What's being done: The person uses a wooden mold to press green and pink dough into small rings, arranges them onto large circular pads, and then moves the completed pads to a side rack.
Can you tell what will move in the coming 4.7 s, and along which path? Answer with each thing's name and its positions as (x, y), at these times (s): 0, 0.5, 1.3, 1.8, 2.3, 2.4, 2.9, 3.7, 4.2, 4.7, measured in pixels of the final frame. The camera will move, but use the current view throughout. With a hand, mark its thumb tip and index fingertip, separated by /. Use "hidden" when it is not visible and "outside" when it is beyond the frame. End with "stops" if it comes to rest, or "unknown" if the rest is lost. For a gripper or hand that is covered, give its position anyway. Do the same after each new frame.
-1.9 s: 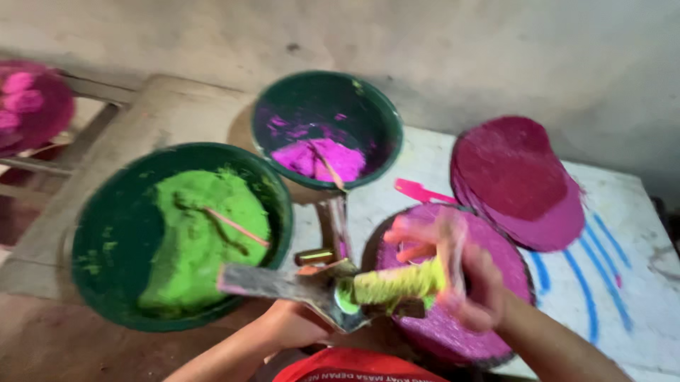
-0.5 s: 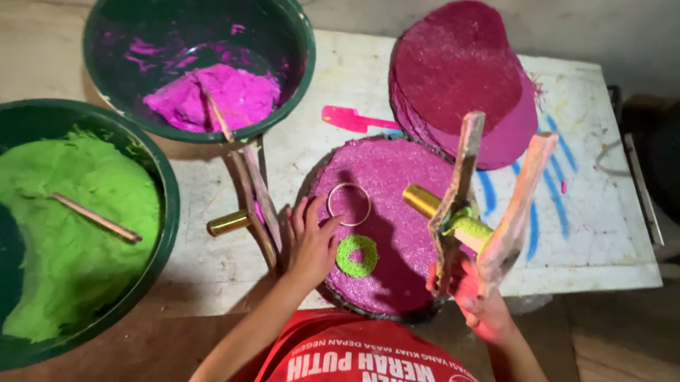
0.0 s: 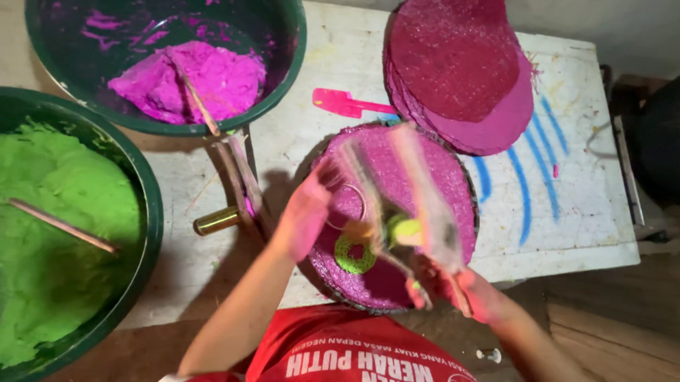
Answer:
wooden dough press with brass tube and green residue: (404, 228) (381, 203) (366, 184) (351, 193) (457, 211) (471, 220) (534, 267) (441, 240) (357, 210) (364, 201)
thin pale guide ring: (343, 206) (346, 216) (346, 216) (346, 216) (346, 216) (346, 216) (383, 254) (355, 226) (342, 226) (342, 226)
left hand: (332, 193)/(335, 154) (298, 169)/(307, 144) (286, 133)/(298, 132) (263, 135)/(278, 136) (319, 188)/(314, 171) (318, 210)/(306, 191) (381, 285)/(367, 222) (374, 227)/(355, 170) (271, 153)/(291, 161) (287, 149)/(301, 158)
right hand: (463, 276)/(409, 273) (441, 206)/(422, 242) (400, 193)/(408, 219) (386, 201)/(395, 234) (517, 250)/(457, 251) (529, 268)/(458, 252) (581, 333)/(494, 279) (495, 287)/(438, 285) (393, 218)/(398, 247) (391, 215)/(395, 217)

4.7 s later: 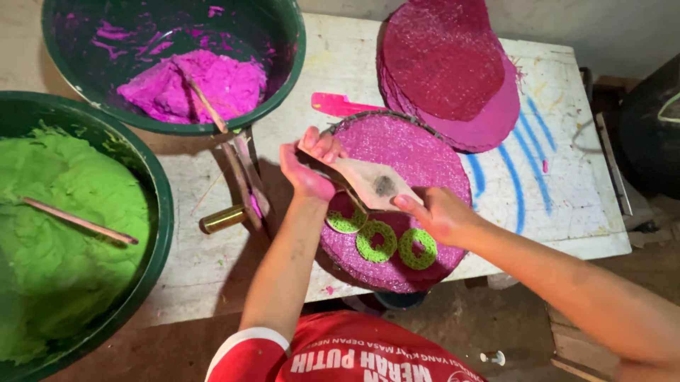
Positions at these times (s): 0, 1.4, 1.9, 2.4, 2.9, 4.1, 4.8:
wooden dough press with brass tube and green residue: (370, 188) (484, 227) (496, 239) (499, 239) (499, 231) hidden outside
thin pale guide ring: (346, 213) (358, 212) (352, 213) (353, 213) (370, 168) (353, 150) (353, 150)
wooden spatula with green dough: (79, 221) (79, 221) (79, 221) (79, 221) (79, 221) (79, 221) (32, 212)
left hand: (294, 140)/(308, 148) (367, 230)/(359, 185) (370, 194)/(367, 190) (361, 217)/(362, 190) (381, 201)/(375, 138) (217, 359)/(229, 330) outside
right hand: (397, 198)/(400, 203) (518, 268)/(460, 268) (529, 282)/(468, 274) (529, 285)/(468, 275) (524, 281)/(470, 270) (382, 298)/(377, 280) outside

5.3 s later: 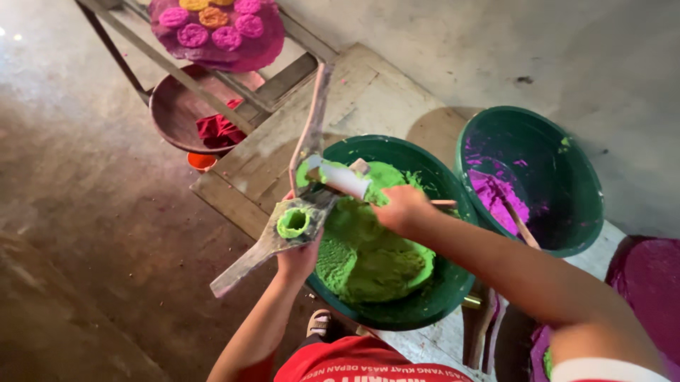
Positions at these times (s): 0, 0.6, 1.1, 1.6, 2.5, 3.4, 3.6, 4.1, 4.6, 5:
wooden dough press with brass tube and green residue: (302, 207) (302, 209) (379, 222) (374, 213) (394, 231) (351, 197) (373, 192) (379, 178) (470, 245) outside
wooden spatula with green dough: (420, 204) (408, 275) (470, 252) (513, 272) (485, 277) (503, 263) (429, 244) (420, 249) (457, 294) (457, 294)
left hand: (321, 224)/(299, 195) (328, 218)/(303, 190) (393, 235)/(390, 196) (381, 223)/(385, 205) (404, 252)/(411, 212) (382, 211)/(372, 176) (385, 193)/(383, 165) (378, 190)/(371, 149) (433, 282)/(447, 261) outside
right hand: (391, 218)/(377, 210) (400, 284)/(370, 275) (493, 264)/(473, 254) (492, 285)/(483, 263) (444, 267)/(444, 248) (496, 272)/(484, 238) (435, 263)/(429, 215) (424, 261)/(422, 229) (559, 298)/(535, 234) outside

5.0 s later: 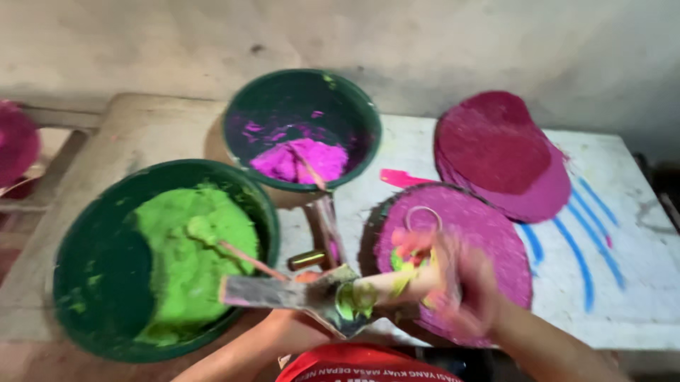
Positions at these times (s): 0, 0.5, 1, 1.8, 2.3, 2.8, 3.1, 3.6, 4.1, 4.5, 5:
wooden dough press with brass tube and green residue: (372, 294) (474, 341) (503, 298) (516, 280) (442, 283) (427, 249) (411, 247) (420, 239) (439, 253) (508, 243) (512, 238)
thin pale guide ring: (424, 222) (424, 222) (424, 222) (405, 265) (401, 268) (401, 268) (401, 268) (401, 268) (401, 268) (405, 266) (400, 232)
round pink pad on woven tray: (454, 263) (454, 263) (444, 270) (438, 266) stops
left hand: (359, 325)/(357, 295) (465, 370)/(479, 352) (394, 235)/(388, 218) (396, 296)/(403, 280) (369, 224)/(404, 205) (350, 207)/(366, 204) (339, 208)/(350, 208) (355, 194)/(365, 200) (372, 206)/(391, 202) (409, 290)/(398, 235) (406, 251)/(394, 204)
right hand: (437, 306)/(427, 257) (507, 356)/(519, 311) (526, 374)/(510, 333) (516, 339)/(498, 302) (496, 291)/(456, 324) (469, 254)/(464, 292) (445, 252)/(448, 292) (448, 250)/(456, 278) (478, 265)/(485, 298) (567, 262)/(516, 281) (567, 264)/(510, 273)

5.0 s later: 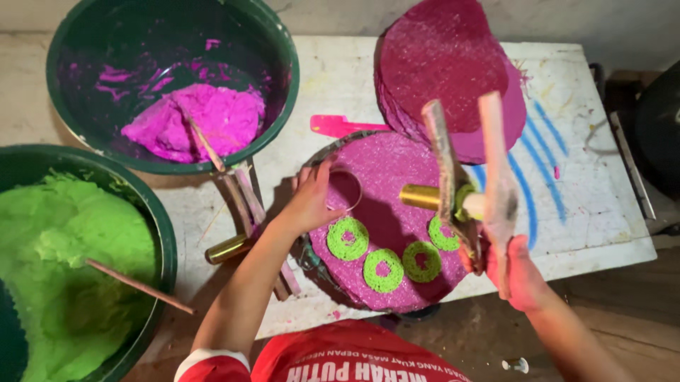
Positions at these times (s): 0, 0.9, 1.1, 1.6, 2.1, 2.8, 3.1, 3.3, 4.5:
wooden dough press with brass tube and green residue: (470, 202) (344, 176) (348, 165) (342, 175) (476, 173) (527, 240) (442, 234) (419, 210) (444, 201)
thin pale guide ring: (340, 191) (326, 189) (326, 189) (326, 189) (338, 186) (402, 228) stops
left hand: (347, 213)/(331, 155) (268, 134)/(281, 138) (268, 124)/(284, 129) (266, 129)/(283, 133) (353, 203)/(325, 154) (390, 243)/(391, 228) (399, 173)/(412, 166) (355, 146)/(363, 163) (385, 160)/(392, 165)
right hand: (528, 243)/(462, 240) (377, 179)/(396, 215) (377, 172)/(398, 198) (376, 179)/(391, 207) (523, 209)/(468, 224) (567, 280)/(502, 277) (481, 239)/(470, 278) (455, 215)/(458, 250) (488, 217)/(483, 232)

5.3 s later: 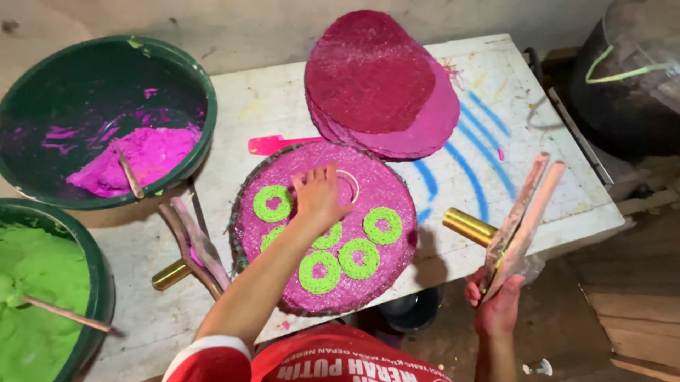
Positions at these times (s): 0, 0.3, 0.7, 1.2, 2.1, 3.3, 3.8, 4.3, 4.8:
wooden dough press with brass tube and green residue: (504, 242) (512, 246) (506, 242) (500, 242) (487, 235) hidden outside outside outside
wooden spatula with green dough: (66, 313) (66, 313) (66, 313) (66, 313) (66, 313) (66, 313) (66, 313) (22, 271) (15, 282)
left hand: (351, 212)/(332, 165) (347, 199)/(355, 184) (351, 204)/(352, 199) (361, 198)/(362, 191) (318, 254)/(332, 230) outside outside outside outside
right hand: (525, 279)/(482, 272) (526, 284)/(487, 273) (521, 281)/(482, 273) (513, 278)/(477, 275) (504, 269)/(466, 271) outside outside outside outside

